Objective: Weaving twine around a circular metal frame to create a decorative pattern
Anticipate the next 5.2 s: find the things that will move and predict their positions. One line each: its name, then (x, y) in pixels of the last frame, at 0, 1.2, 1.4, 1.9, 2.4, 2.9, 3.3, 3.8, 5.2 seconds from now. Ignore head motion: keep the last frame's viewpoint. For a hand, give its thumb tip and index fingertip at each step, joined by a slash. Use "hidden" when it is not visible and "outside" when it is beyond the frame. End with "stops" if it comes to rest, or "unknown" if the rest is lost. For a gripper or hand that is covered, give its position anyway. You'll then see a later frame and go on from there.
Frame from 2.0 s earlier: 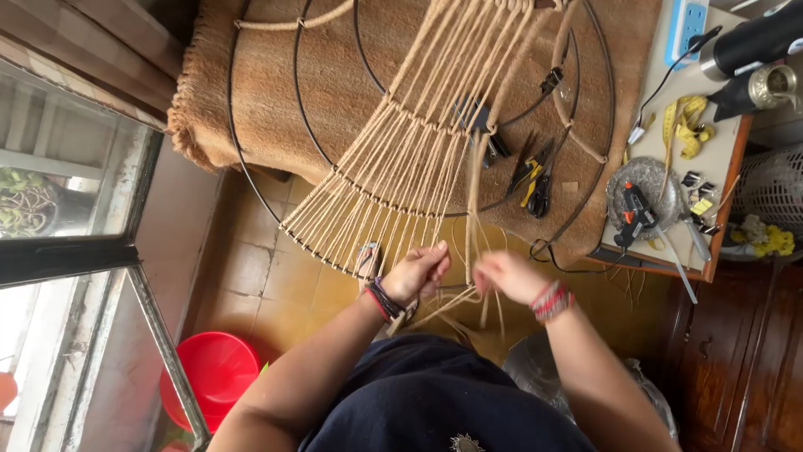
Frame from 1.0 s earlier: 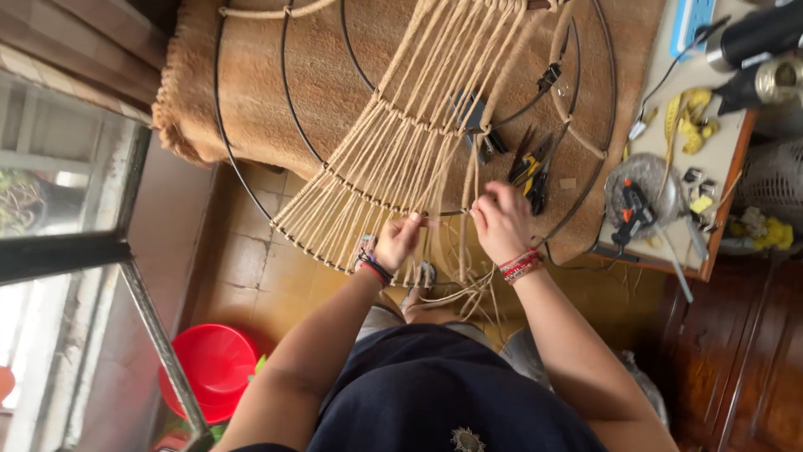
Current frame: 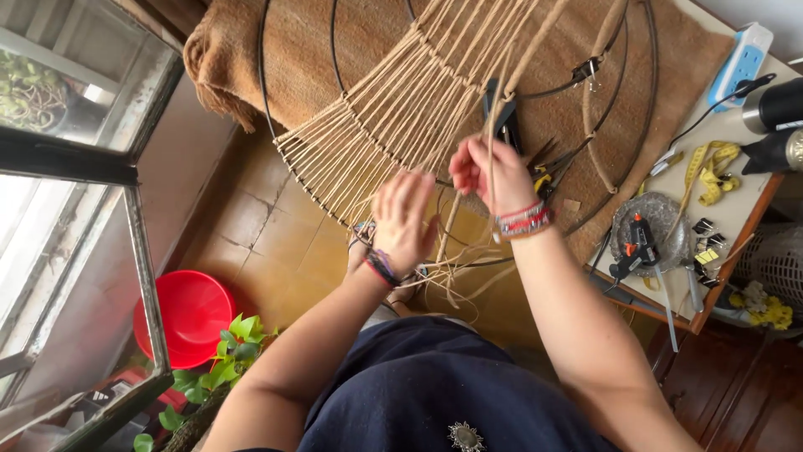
long beige twine strand: (469, 251) (454, 245) (460, 234) (461, 246) (479, 280) (465, 288) (440, 305) (458, 274) (432, 236)
left hand: (439, 208)/(435, 174) (462, 150)/(485, 138) (475, 171)/(486, 188) (469, 222)/(468, 210) (449, 204)/(458, 216) (462, 275)/(467, 280) (431, 259)/(424, 270) (432, 282)/(418, 297) (399, 274)/(390, 273)
right hand: (472, 139)/(459, 153) (457, 222)/(450, 246) (519, 165)/(475, 167) (473, 254)/(479, 254) (518, 323)/(506, 315) (457, 317)/(476, 295) (488, 314)/(487, 309) (480, 302)/(488, 291) (464, 147)/(467, 173)

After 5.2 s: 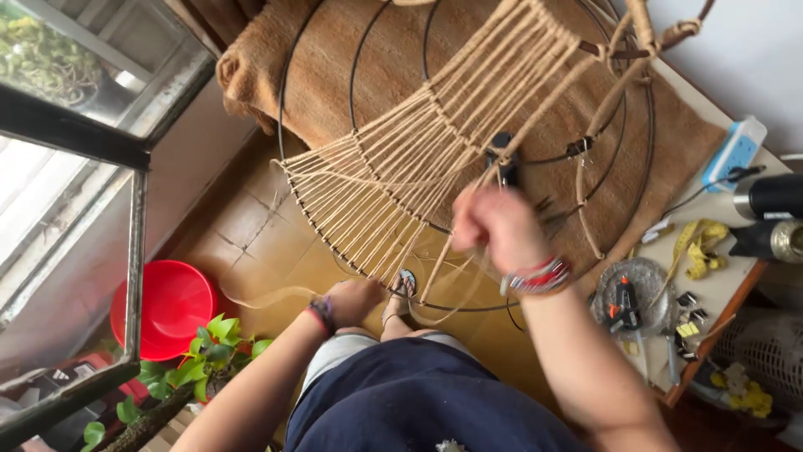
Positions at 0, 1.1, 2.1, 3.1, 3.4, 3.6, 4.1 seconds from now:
long beige twine strand: (424, 270) (437, 256) (444, 238) (434, 236) (454, 249) (439, 232) (499, 226)
left hand: (385, 299)/(376, 296) (338, 302)/(339, 307) (340, 284)/(338, 291) (336, 302)/(333, 305) (454, 261)/(462, 244) (387, 291)/(382, 295) (492, 220)/(507, 179)
right hand: (470, 194)/(469, 219) (574, 154)/(562, 185) (597, 158)/(589, 186) (577, 124)/(563, 152) (473, 198)/(466, 206) (513, 139)/(502, 157) (519, 189)/(526, 193)

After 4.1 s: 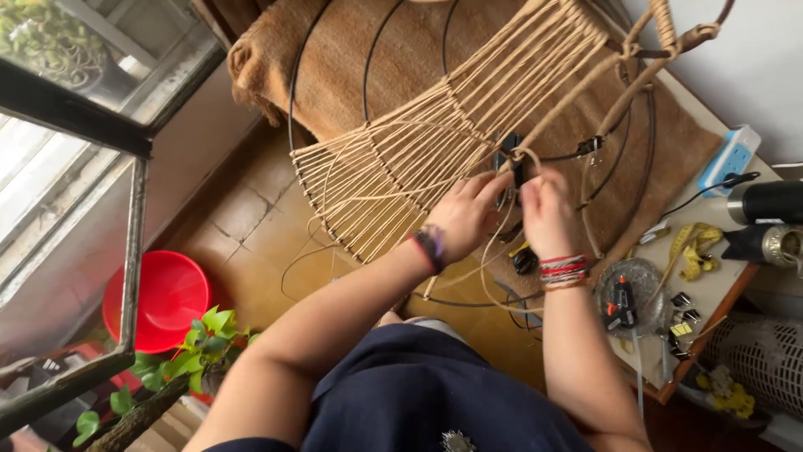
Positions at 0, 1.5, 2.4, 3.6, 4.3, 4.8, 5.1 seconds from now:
long beige twine strand: (502, 220) (476, 211) (475, 225) (460, 221) (425, 224) (491, 178) (498, 166)
left hand: (495, 214)/(511, 173) (464, 241)/(460, 244) (432, 254)/(432, 265) (462, 219)/(471, 237) (413, 252)/(417, 220) (494, 199)/(493, 205) (510, 178)/(507, 196)
right hand: (522, 184)/(529, 188) (523, 137)/(512, 150) (572, 140)/(548, 165) (465, 243)/(441, 256) (491, 220)/(490, 210) (496, 147)/(502, 139) (493, 149)/(503, 142)

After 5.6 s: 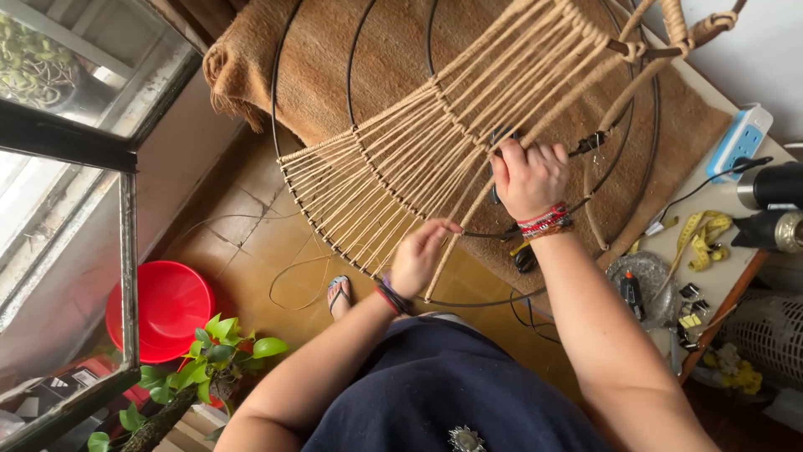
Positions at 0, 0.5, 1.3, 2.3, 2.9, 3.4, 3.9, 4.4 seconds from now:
long beige twine strand: (464, 207) (446, 206) (432, 244) (438, 238) (434, 241) (468, 257) (418, 291) (438, 337)
left hand: (443, 233)/(459, 230) (435, 226)/(443, 229) (421, 260)/(421, 260) (415, 263)/(434, 230) (422, 283)/(434, 240) (420, 240)/(439, 233) (416, 282)/(424, 316) (396, 301)/(379, 297)
right hand: (486, 155)/(505, 145) (488, 155)/(512, 143) (448, 240)/(454, 228) (451, 207)/(460, 211) (463, 207)/(452, 197) (435, 314)/(420, 326) (427, 362)/(427, 377) (565, 334)/(532, 378)

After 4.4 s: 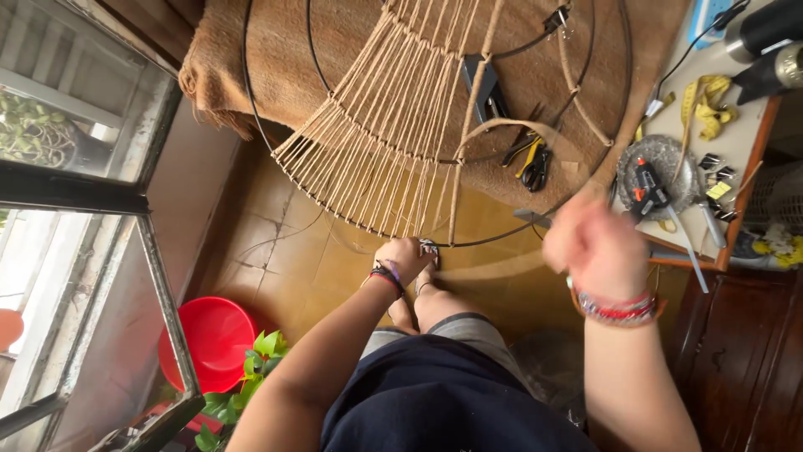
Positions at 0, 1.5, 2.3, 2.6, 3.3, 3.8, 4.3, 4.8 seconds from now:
long beige twine strand: (483, 266) (440, 257) (448, 243) (465, 285) (461, 245) (452, 233) (446, 232) (449, 253)
left hand: (432, 257)/(415, 260) (440, 230)/(444, 262) (451, 248)/(434, 259) (440, 241)/(443, 248) (455, 246)/(448, 255) (460, 241)/(449, 263) (458, 237)/(451, 260) (436, 227)/(448, 243)
right hand: (601, 203)/(583, 255) (463, 258)/(463, 277) (449, 227)/(440, 234) (490, 234)/(481, 254) (458, 270)/(451, 257) (449, 235)/(446, 241) (467, 244)/(448, 248) (466, 271)/(477, 292)

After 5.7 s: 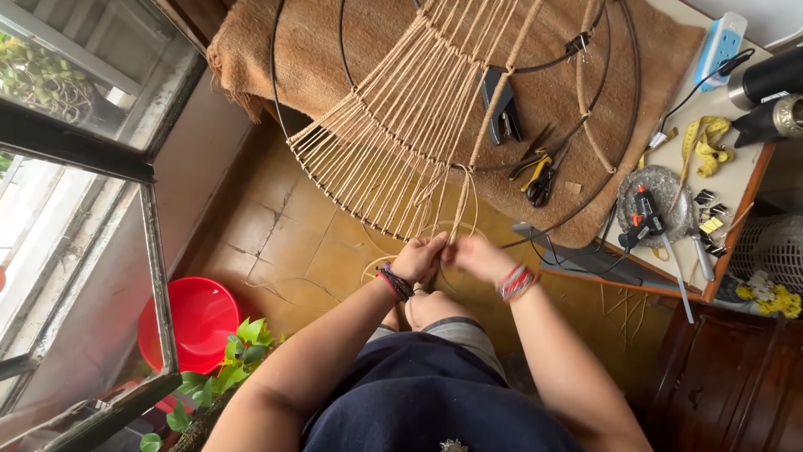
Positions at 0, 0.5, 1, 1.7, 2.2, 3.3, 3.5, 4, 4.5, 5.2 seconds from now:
long beige twine strand: (445, 239) (473, 205) (467, 256) (460, 255) (429, 266) (439, 249) (437, 262) (438, 291) (428, 269) (428, 304)
left hand: (442, 236)/(444, 259) (436, 241)/(439, 258) (448, 251)/(438, 266) (439, 254)/(433, 256) (422, 276)/(428, 278) (450, 237)/(444, 223) (442, 236)/(439, 221) (419, 295)/(425, 298) (428, 308)/(414, 307) (428, 316)/(419, 333)
right hand: (451, 252)/(450, 260) (553, 172)/(532, 183) (498, 202)/(475, 199) (514, 220)/(501, 220) (472, 255)/(470, 248) (439, 257)/(437, 255) (441, 270)/(438, 271) (466, 364)/(459, 361) (450, 332)/(444, 322) (439, 345)/(444, 353)

